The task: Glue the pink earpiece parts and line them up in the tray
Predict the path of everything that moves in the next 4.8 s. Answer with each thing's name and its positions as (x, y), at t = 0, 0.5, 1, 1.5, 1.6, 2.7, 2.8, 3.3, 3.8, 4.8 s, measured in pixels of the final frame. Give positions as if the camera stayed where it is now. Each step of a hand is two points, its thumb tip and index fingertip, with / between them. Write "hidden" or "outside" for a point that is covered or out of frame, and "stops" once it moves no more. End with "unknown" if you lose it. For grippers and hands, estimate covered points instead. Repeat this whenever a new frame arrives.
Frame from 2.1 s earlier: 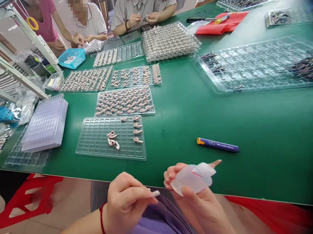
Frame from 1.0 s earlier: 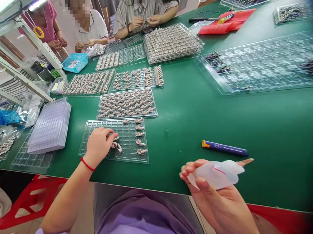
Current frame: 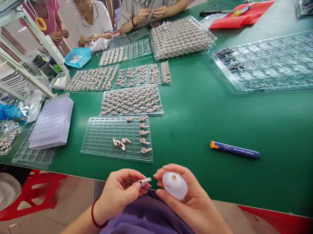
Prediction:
translucent glue bottle: (175, 185) (172, 186) (177, 201) (177, 201) (176, 201) (174, 187) (174, 189) (172, 190) (173, 190) (179, 185)
pink earpiece shell: (144, 181) (138, 175) (136, 171) (136, 171) (136, 171) (160, 205) (161, 207) (161, 205) (161, 208) (167, 199)
left hand: (145, 184)/(148, 182) (135, 182)/(141, 177) (133, 179)/(140, 174) (134, 179)/(138, 175) (133, 178)/(138, 175) (161, 213)/(163, 205) (161, 214)/(165, 206) (161, 210)/(164, 203) (159, 210)/(165, 204) (171, 204)/(169, 194)
right hand: (161, 188)/(166, 172) (164, 192)/(166, 174) (172, 204)/(169, 183) (171, 203)/(168, 181) (172, 204)/(169, 182) (169, 200)/(160, 183) (170, 203)/(160, 185) (168, 197)/(158, 185) (168, 199)/(159, 186) (172, 190)/(164, 175)

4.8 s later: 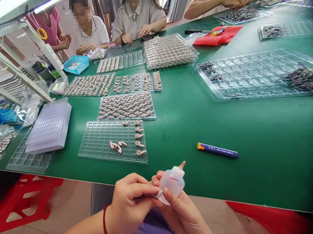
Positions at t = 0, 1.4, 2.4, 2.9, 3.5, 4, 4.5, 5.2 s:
translucent glue bottle: (172, 184) (166, 222) (153, 217) (153, 216) (155, 217) (162, 227) (197, 201) (202, 189)
pink earpiece shell: (159, 194) (144, 198) (140, 192) (140, 191) (141, 192) (144, 199) (140, 176) (130, 125)
left hand: (164, 201)/(162, 192) (150, 203)/(148, 206) (149, 194)/(147, 200) (148, 193)/(146, 201) (147, 196)/(148, 201) (149, 205)/(150, 205) (142, 178)/(141, 180) (126, 126)/(128, 126)
right hand: (165, 188)/(158, 176) (155, 207)/(155, 205) (154, 202)/(148, 203) (154, 201)/(149, 201) (153, 201)/(148, 201) (158, 208)/(155, 208) (172, 188)/(181, 184) (176, 177)/(187, 174)

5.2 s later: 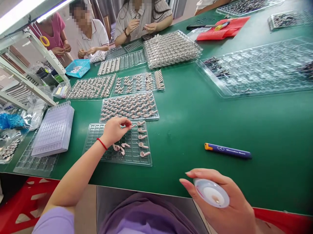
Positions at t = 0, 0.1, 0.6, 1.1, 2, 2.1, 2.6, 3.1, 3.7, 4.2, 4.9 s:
translucent glue bottle: (212, 193) (212, 193) (214, 194) (208, 183) (181, 207) (181, 207) (179, 207) (180, 207) (180, 217) (161, 221) (160, 221)
pink earpiece shell: (125, 145) (125, 145) (125, 145) (126, 143) (139, 178) (139, 178) (139, 178) (139, 178) (145, 197) stops
left hand: (129, 127)/(130, 128) (131, 128)/(132, 128) (129, 136)/(127, 138) (126, 145)/(126, 145) (135, 185)/(140, 180) (136, 184)/(140, 181) (136, 184)/(140, 181) (136, 183)/(141, 181) (146, 202)/(149, 200) (150, 198)/(152, 209) (150, 196)/(153, 206)
right hand: (183, 181)/(194, 177) (183, 181)/(194, 177) (184, 180)/(194, 177) (185, 179)/(193, 172) (176, 207)/(169, 190) (176, 207)/(169, 190) (176, 207)/(168, 188) (175, 207)/(167, 189) (166, 205)/(164, 192) (159, 203)/(154, 204) (160, 205)/(154, 204)

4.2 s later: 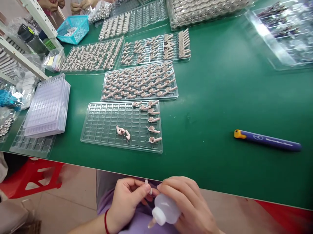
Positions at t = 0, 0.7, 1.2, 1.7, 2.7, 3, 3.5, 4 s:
translucent glue bottle: (166, 209) (165, 209) (167, 213) (184, 211) (207, 193) stops
pink earpiece shell: (148, 185) (150, 185) (149, 190) (152, 184) (144, 115) stops
pink earpiece shell: (122, 131) (122, 131) (122, 131) (122, 131) (122, 131) (118, 130) (106, 121) (104, 119)
pink earpiece shell: (118, 130) (118, 130) (118, 130) (118, 130) (116, 131) (116, 131) (103, 124) (103, 121)
left hand: (154, 185)/(155, 194) (154, 183)/(156, 191) (154, 196)/(153, 194) (154, 186)/(152, 184) (125, 125)/(127, 127) (119, 133)/(123, 132) (109, 126)/(114, 124) (103, 122)/(107, 116)
right hand: (165, 191)/(158, 191) (164, 192)/(159, 192) (162, 193)/(159, 194) (170, 186)/(174, 189) (182, 173)/(192, 175) (179, 173)/(191, 173) (182, 173)/(192, 173) (183, 174)/(193, 173)

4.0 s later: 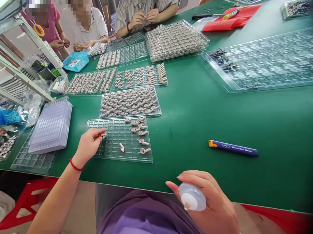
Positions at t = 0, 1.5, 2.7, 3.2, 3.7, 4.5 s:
translucent glue bottle: (192, 197) (178, 205) (188, 203) (164, 218) (161, 216) (160, 216)
pink earpiece shell: (104, 135) (136, 176) (137, 178) (143, 196) stops
left hand: (103, 137)/(107, 131) (133, 181)/(137, 176) (133, 182)/(138, 178) (147, 198)/(150, 205) (148, 194)/(152, 204) (149, 200)/(150, 204)
right hand: (173, 182)/(179, 181) (174, 204)/(169, 188) (180, 207)/(176, 187) (160, 201)/(153, 196) (162, 201)/(153, 198) (158, 201)/(152, 198)

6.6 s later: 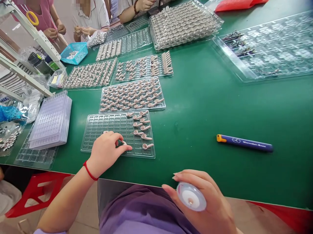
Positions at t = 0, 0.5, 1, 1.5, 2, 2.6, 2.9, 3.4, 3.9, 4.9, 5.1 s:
translucent glue bottle: (191, 196) (186, 188) (181, 201) (178, 203) (177, 202) (188, 201) (162, 208) (159, 207) stops
pink earpiece shell: (124, 144) (128, 156) (133, 174) (135, 174) (136, 174) (136, 181) (142, 193) stops
left hand: (128, 145)/(122, 144) (126, 159)/(131, 157) (131, 178)/(135, 177) (132, 178)/(136, 175) (132, 178)/(136, 174) (134, 185)/(138, 182) (147, 195)/(146, 199) (146, 192)/(147, 198) (146, 191)/(146, 198) (146, 190)/(146, 197) (146, 195)/(146, 198)
right hand: (168, 183)/(177, 178) (176, 188)/(183, 176) (175, 199)/(174, 186) (172, 199)/(167, 185) (170, 201)/(166, 184) (178, 204)/(179, 185) (168, 199)/(157, 194) (164, 198)/(154, 197) (161, 199)/(152, 198) (159, 197)/(151, 196) (160, 198)/(154, 195)

